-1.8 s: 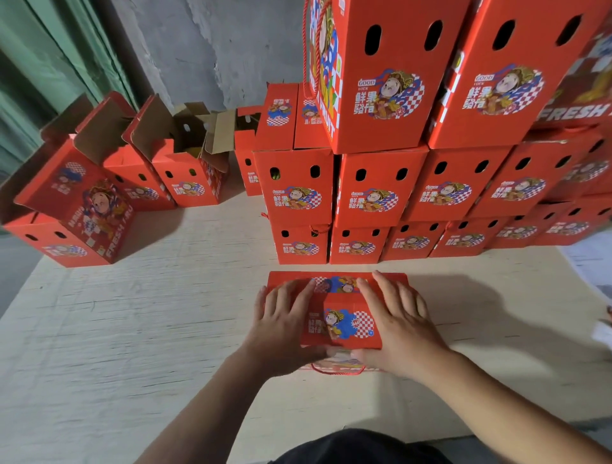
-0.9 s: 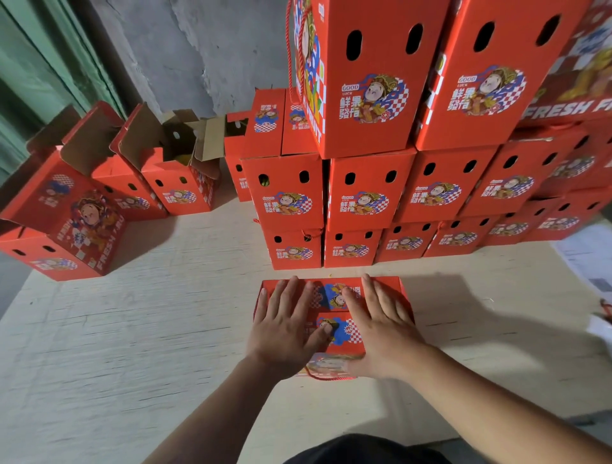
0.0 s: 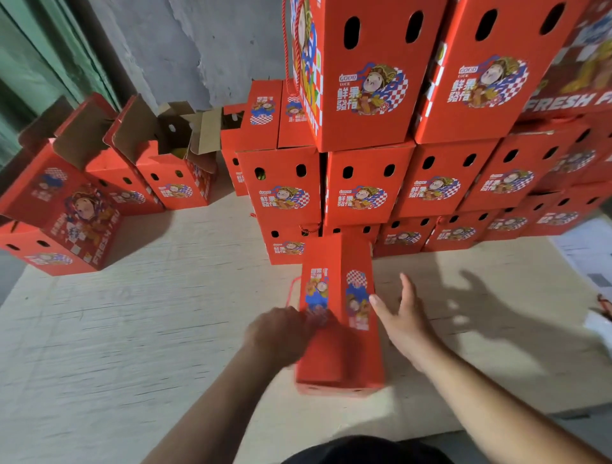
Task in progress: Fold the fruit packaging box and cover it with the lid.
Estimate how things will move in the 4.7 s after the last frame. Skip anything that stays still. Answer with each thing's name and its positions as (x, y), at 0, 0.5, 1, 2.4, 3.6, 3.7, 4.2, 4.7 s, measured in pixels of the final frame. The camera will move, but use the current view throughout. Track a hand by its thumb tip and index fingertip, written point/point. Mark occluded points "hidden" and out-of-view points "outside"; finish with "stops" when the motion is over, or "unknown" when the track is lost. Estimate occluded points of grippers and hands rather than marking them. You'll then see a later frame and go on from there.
red fruit gift box with rope handles: (338, 314) (363, 327) (358, 330) (355, 327) (375, 328) (378, 331) (399, 318) (367, 332)
left hand: (323, 312)/(297, 338) (329, 316)/(320, 306) (339, 347)/(349, 293) (326, 275)/(313, 248) (342, 291)/(340, 279) (352, 271)/(359, 261) (300, 304)/(307, 295) (309, 298)/(325, 299)
right hand: (365, 298)/(392, 277) (344, 315)/(368, 268) (355, 286)/(358, 265) (357, 295)/(362, 265) (425, 275)/(426, 269) (404, 280)/(395, 271) (413, 168)/(416, 189) (362, 206)/(335, 236)

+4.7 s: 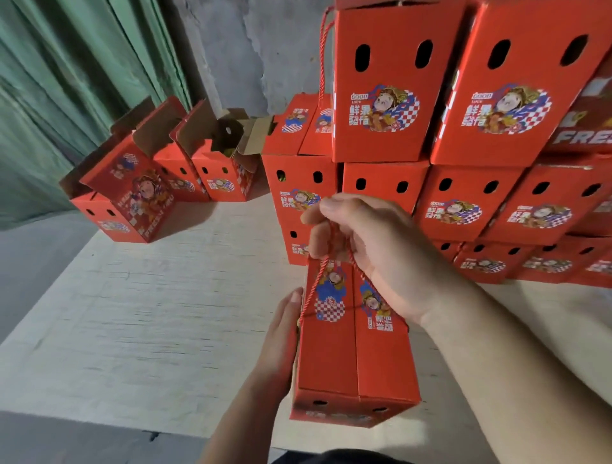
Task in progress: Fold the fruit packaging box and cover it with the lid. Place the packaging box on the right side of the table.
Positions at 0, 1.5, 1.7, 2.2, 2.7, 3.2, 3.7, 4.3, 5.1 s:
red fruit gift box with rope handles: (354, 340) (237, 234) (257, 211) (269, 204) (262, 209) stops
red fruit gift box with rope handles: (122, 191) (122, 191) (122, 191) (122, 191) (122, 191) (122, 191) (124, 186) (185, 273) (312, 313)
left hand: (299, 293)/(318, 299) (210, 216)/(223, 216) (235, 210)/(241, 210) (244, 201)/(252, 198) (151, 257)/(164, 256) (88, 213)/(82, 197) (90, 219)/(91, 206) (212, 317)/(217, 277) (251, 289)/(248, 278)
right hand: (326, 207)/(305, 231) (215, 232)/(243, 200) (223, 238)/(238, 211) (235, 239)/(242, 209) (147, 281)/(143, 256) (86, 234)/(83, 204) (111, 222)/(104, 205) (234, 297)/(217, 277) (354, 301)/(358, 285)

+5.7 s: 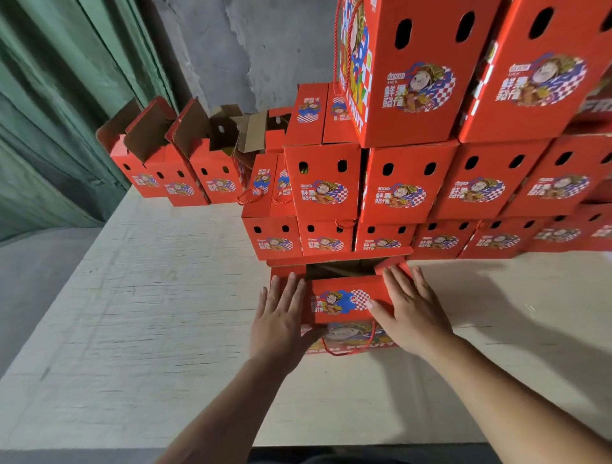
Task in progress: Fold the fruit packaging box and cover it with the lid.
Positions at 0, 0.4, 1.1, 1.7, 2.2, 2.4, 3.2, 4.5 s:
red fruit gift box with rope handles: (342, 304) (346, 301) (343, 301) (337, 302) (338, 304) (336, 301) (339, 309) (346, 340)
left hand: (328, 323)/(299, 273) (331, 321)/(306, 278) (316, 280)/(300, 253) (324, 281)/(302, 258) (327, 287)/(310, 247) (326, 285)/(311, 248) (316, 270)/(292, 277) (324, 311)/(311, 271)
right hand: (371, 299)/(385, 267) (372, 267)/(379, 250) (372, 280)/(367, 246) (362, 279)/(359, 250) (350, 289)/(359, 248) (353, 290)/(361, 250) (333, 349)/(346, 287) (358, 328)/(339, 299)

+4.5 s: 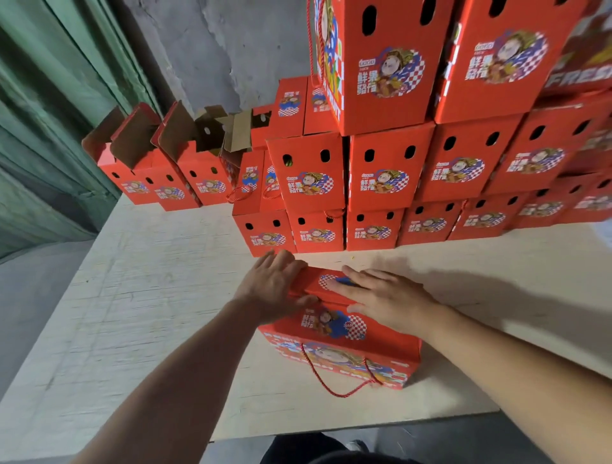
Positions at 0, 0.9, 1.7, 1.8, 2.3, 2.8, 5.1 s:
red fruit gift box with rope handles: (342, 325) (344, 326) (343, 326) (344, 326) (343, 326) (341, 327) (178, 190)
left hand: (318, 297)/(303, 261) (324, 299)/(308, 258) (346, 362)/(328, 312) (346, 361)/(329, 306) (347, 366)/(326, 308) (349, 366)/(325, 308) unknown
right hand: (352, 312)/(331, 286) (347, 311)/(350, 268) (357, 310)/(352, 270) (356, 304)/(353, 268) (357, 299)/(352, 266) (358, 302)/(356, 271) (114, 79)/(124, 103)

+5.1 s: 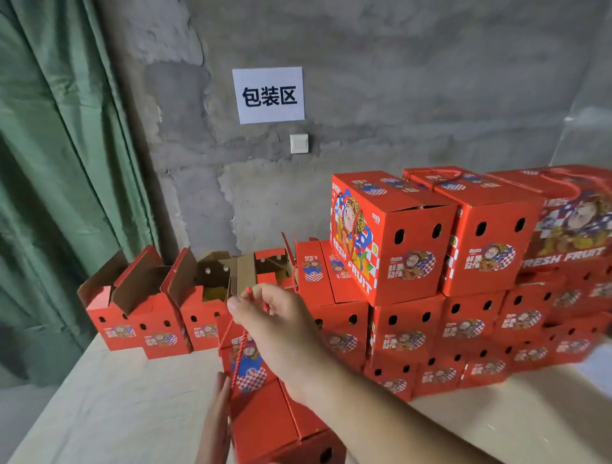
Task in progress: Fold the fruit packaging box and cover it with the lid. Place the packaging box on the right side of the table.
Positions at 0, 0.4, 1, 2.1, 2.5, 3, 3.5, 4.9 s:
red fruit gift box with rope handles: (279, 407) (238, 361) (255, 299) hidden hidden hidden hidden hidden
right hand: (229, 298)/(232, 316) (185, 247)/(191, 260) (261, 328)/(271, 285) outside outside outside outside (476, 207)/(466, 202)

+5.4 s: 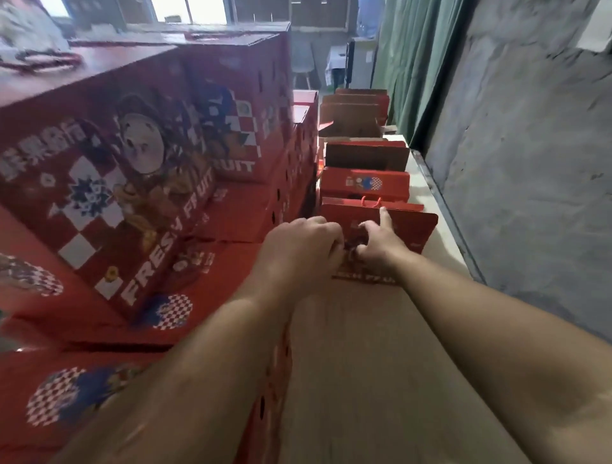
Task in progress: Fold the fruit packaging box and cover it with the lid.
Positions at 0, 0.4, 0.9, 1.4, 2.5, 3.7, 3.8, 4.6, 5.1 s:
red fruit gift box with rope handles: (373, 241) (372, 240) (398, 332) outside outside outside outside outside outside
left hand: (340, 240)/(337, 246) (338, 244)/(335, 251) (340, 269)/(332, 275) (480, 442)/(436, 368) outside outside outside outside outside
right hand: (358, 249)/(358, 227) (377, 234)/(368, 221) (462, 327)/(448, 330) outside outside outside outside outside outside

